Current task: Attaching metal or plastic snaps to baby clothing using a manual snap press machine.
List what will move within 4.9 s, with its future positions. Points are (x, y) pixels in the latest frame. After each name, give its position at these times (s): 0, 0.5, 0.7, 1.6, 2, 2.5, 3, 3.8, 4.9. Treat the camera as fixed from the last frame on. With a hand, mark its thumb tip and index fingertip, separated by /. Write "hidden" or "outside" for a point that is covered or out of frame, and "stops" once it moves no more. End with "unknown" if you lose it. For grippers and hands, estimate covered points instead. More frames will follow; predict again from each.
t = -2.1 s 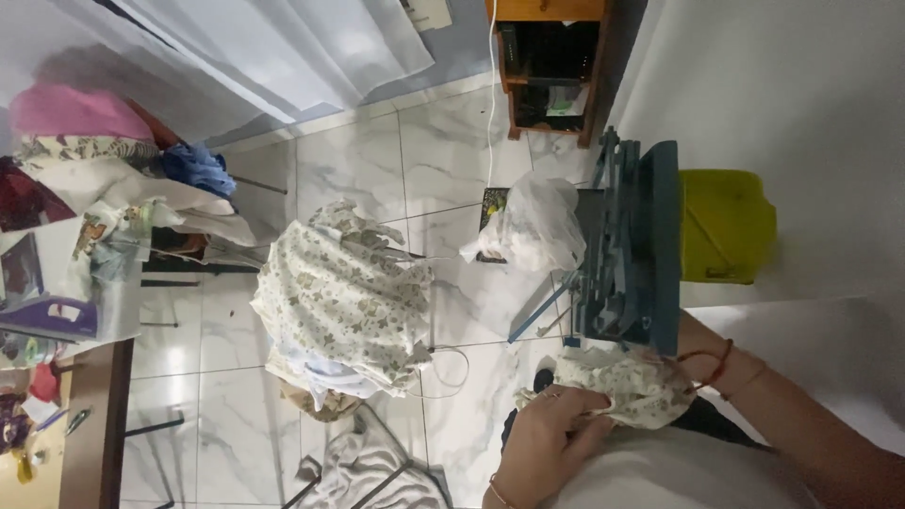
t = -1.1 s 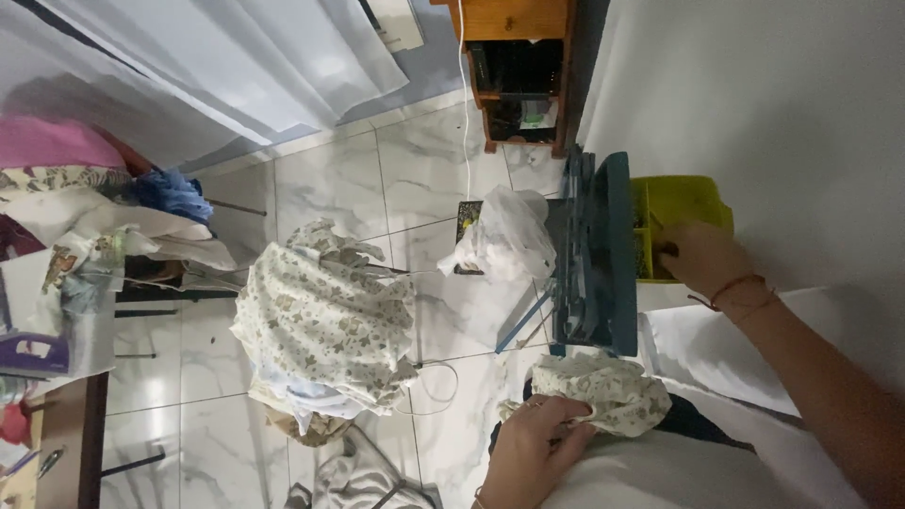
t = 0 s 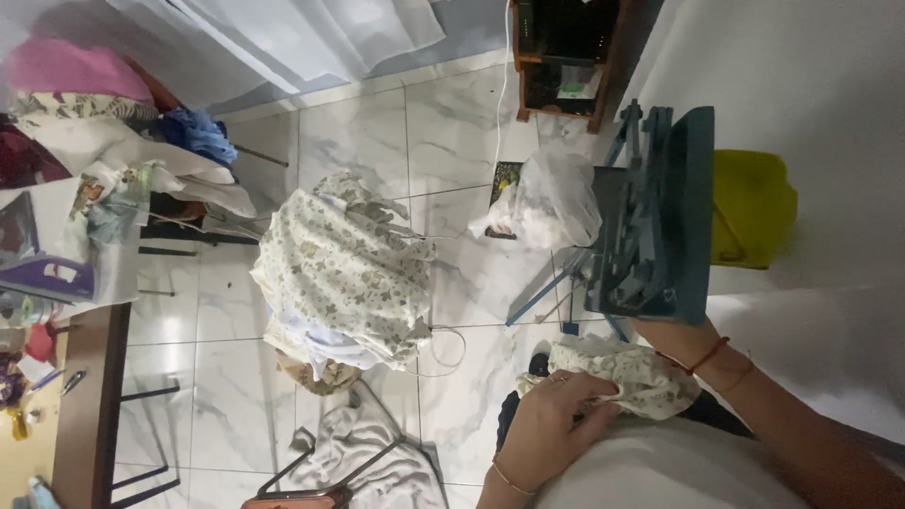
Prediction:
cream floral baby garment: (622, 378) (611, 372) (602, 374) (622, 410) (641, 406) (638, 400) (620, 360) (601, 331) (617, 383)
left hand: (614, 405)/(614, 393) (585, 400)/(585, 382) (571, 398)/(575, 380) (623, 447)/(594, 456) (642, 429)/(631, 427) (616, 388)/(613, 383) (592, 332)/(591, 340) (585, 304)/(577, 308) (618, 368)/(618, 361)
right hand: (640, 302)/(648, 283) (638, 342)/(631, 309) (652, 403)/(623, 350) (744, 390)/(721, 376) (742, 401)/(728, 386) (639, 373)/(643, 378) (630, 339)/(638, 341) (621, 334)/(634, 291) (649, 381)/(635, 368)

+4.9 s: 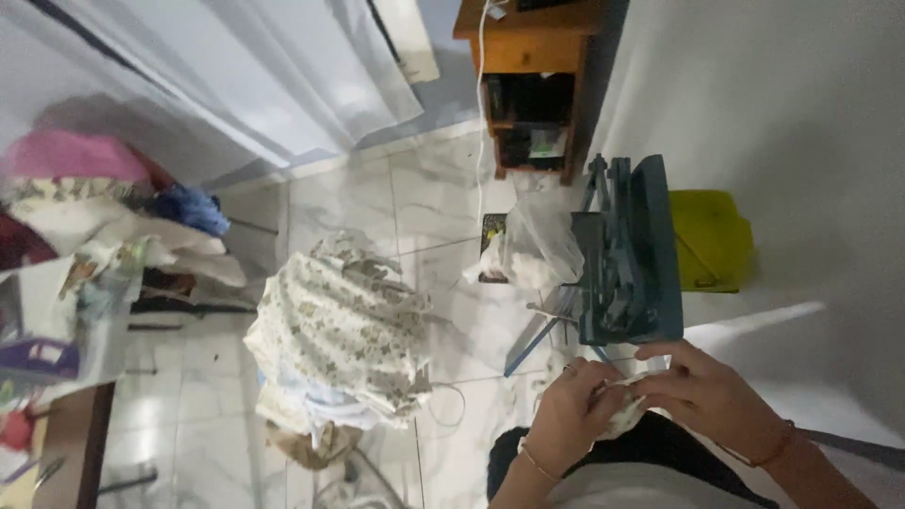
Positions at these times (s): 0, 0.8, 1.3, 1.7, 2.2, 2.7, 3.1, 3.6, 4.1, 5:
cream floral baby garment: (621, 406) (665, 396) (654, 390) (656, 399) (636, 420) (662, 369) (647, 372) (635, 383) (639, 395) (630, 392)
left hand: (619, 389)/(618, 383) (671, 394)/(664, 395) (657, 389)/(656, 388) (654, 394)/(653, 394) (599, 427)/(594, 417) unknown
right hand: (650, 402)/(635, 390) (676, 398)/(679, 398) (666, 397)/(660, 386) (663, 404)/(650, 389) (653, 387)/(648, 384) (664, 335)/(661, 333) (655, 205)/(664, 213) (658, 242)/(665, 246) (656, 319)/(623, 305) (724, 265)/(722, 256)

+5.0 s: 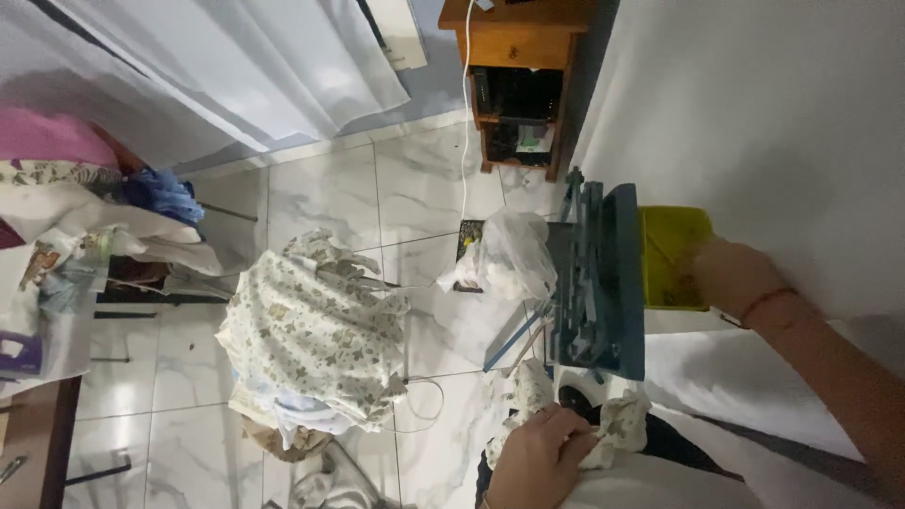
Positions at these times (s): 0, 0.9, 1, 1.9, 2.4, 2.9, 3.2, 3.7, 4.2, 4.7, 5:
cream floral baby garment: (591, 421) (595, 443) (592, 446) (565, 444) (572, 439) (564, 452) (521, 463) (518, 484) (541, 475) (585, 429) (581, 391)
left hand: (589, 434)/(589, 432) (595, 449)/(594, 452) (596, 451)/(595, 455) (590, 451)/(587, 449) (539, 473)/(528, 446) (498, 481)/(496, 464) (431, 468)/(446, 477) (464, 502)/(447, 489) (507, 470)/(516, 451) (546, 387)/(547, 394) (552, 348)/(552, 354)
right hand: (691, 288)/(690, 278) (627, 299)/(629, 288) (598, 316)/(603, 298) (594, 405)/(589, 396) (649, 458)/(645, 449) (586, 505)/(616, 478) (547, 502)/(521, 464) (527, 479)/(530, 487) (534, 457)/(535, 466) (576, 391)/(572, 396) (578, 351)/(594, 330)

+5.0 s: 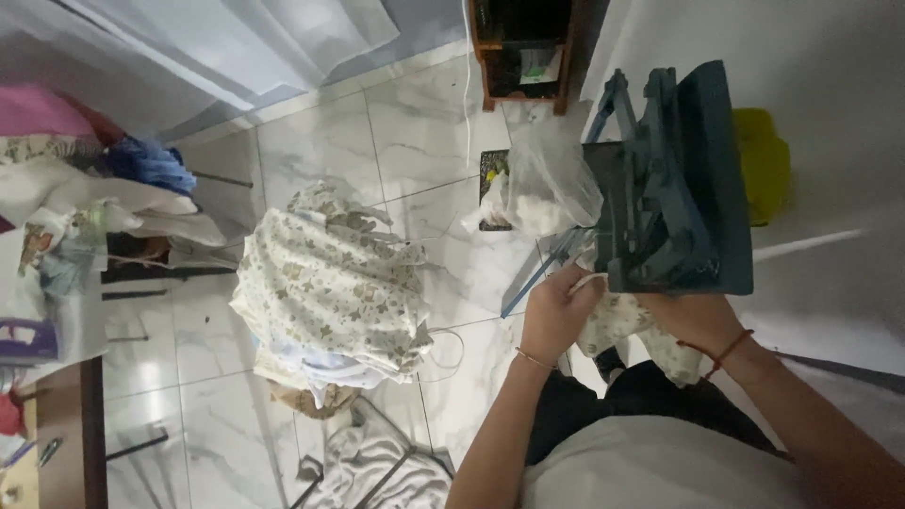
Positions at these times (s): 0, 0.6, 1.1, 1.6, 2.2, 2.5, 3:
cream floral baby garment: (631, 325) (619, 322) (625, 323) (626, 379) (631, 492) outside outside
left hand: (599, 282)/(597, 288) (595, 271)/(590, 266) (594, 281)/(587, 286) (602, 378)/(582, 352) (575, 500)/(588, 500) outside outside
right hand: (625, 283)/(638, 261) (642, 305)/(661, 298) (648, 306)/(664, 289) (626, 344)/(626, 354) (603, 452)/(601, 461) outside outside

